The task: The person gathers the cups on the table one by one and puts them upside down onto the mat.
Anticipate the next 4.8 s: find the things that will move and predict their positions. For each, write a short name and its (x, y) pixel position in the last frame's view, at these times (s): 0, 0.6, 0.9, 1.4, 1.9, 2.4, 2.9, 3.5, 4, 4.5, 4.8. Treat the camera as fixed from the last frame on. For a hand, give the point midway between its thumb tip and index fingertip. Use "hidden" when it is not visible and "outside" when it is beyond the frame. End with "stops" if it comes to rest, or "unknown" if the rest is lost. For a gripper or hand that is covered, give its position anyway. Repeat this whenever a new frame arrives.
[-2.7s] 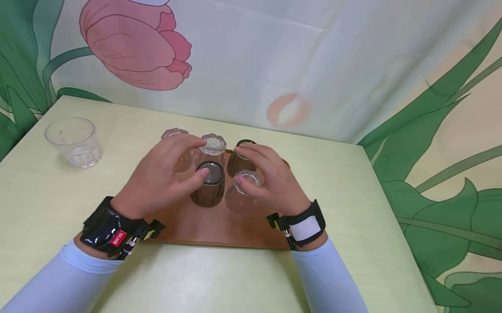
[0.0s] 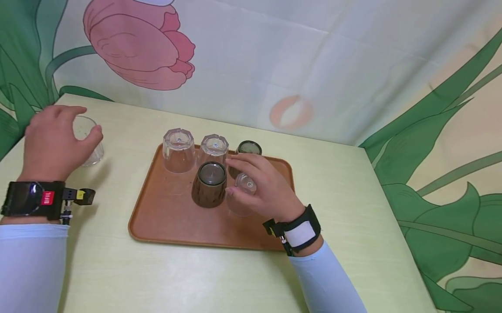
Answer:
clear faceted cup: (80, 142) (80, 142) (80, 142) (81, 142) (81, 146) (81, 145) (87, 143) (99, 135) (115, 131) (141, 135) (157, 140)
left hand: (102, 122) (99, 126) (100, 127) (101, 130) (105, 133) (104, 132) (109, 130) (117, 122) (126, 117) (150, 127) (160, 131)

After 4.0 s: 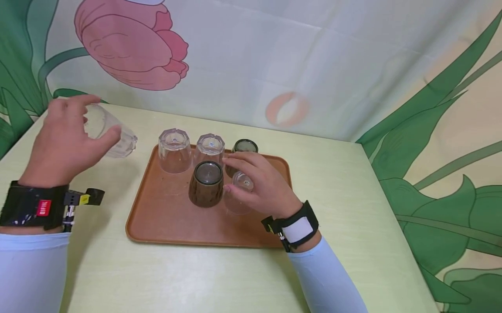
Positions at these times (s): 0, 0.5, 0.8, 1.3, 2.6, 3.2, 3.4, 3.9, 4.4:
clear faceted cup: (108, 132) (135, 136) (151, 141) (177, 150) (213, 169) (213, 166) (210, 163) stops
left hand: (119, 118) (144, 127) (155, 132) (177, 143) (209, 162) (206, 158) (200, 150) (167, 135) (157, 165)

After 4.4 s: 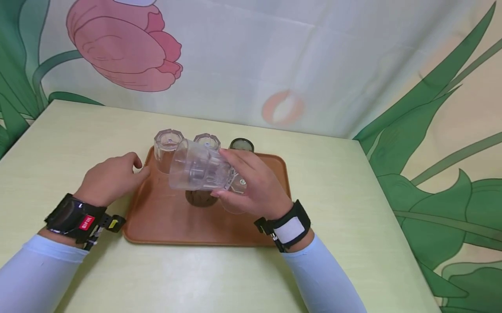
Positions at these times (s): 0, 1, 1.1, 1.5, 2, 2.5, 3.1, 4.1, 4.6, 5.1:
clear faceted cup: (201, 167) (200, 170) (201, 170) (199, 170) (190, 168) (183, 165) (178, 164) (171, 171) (172, 174) (171, 179)
left hand: (153, 167) (149, 181) stops
right hand: (215, 172) (214, 173) (213, 173) (210, 173) (202, 170) (192, 166) (183, 162) (170, 162) (166, 165) (161, 170)

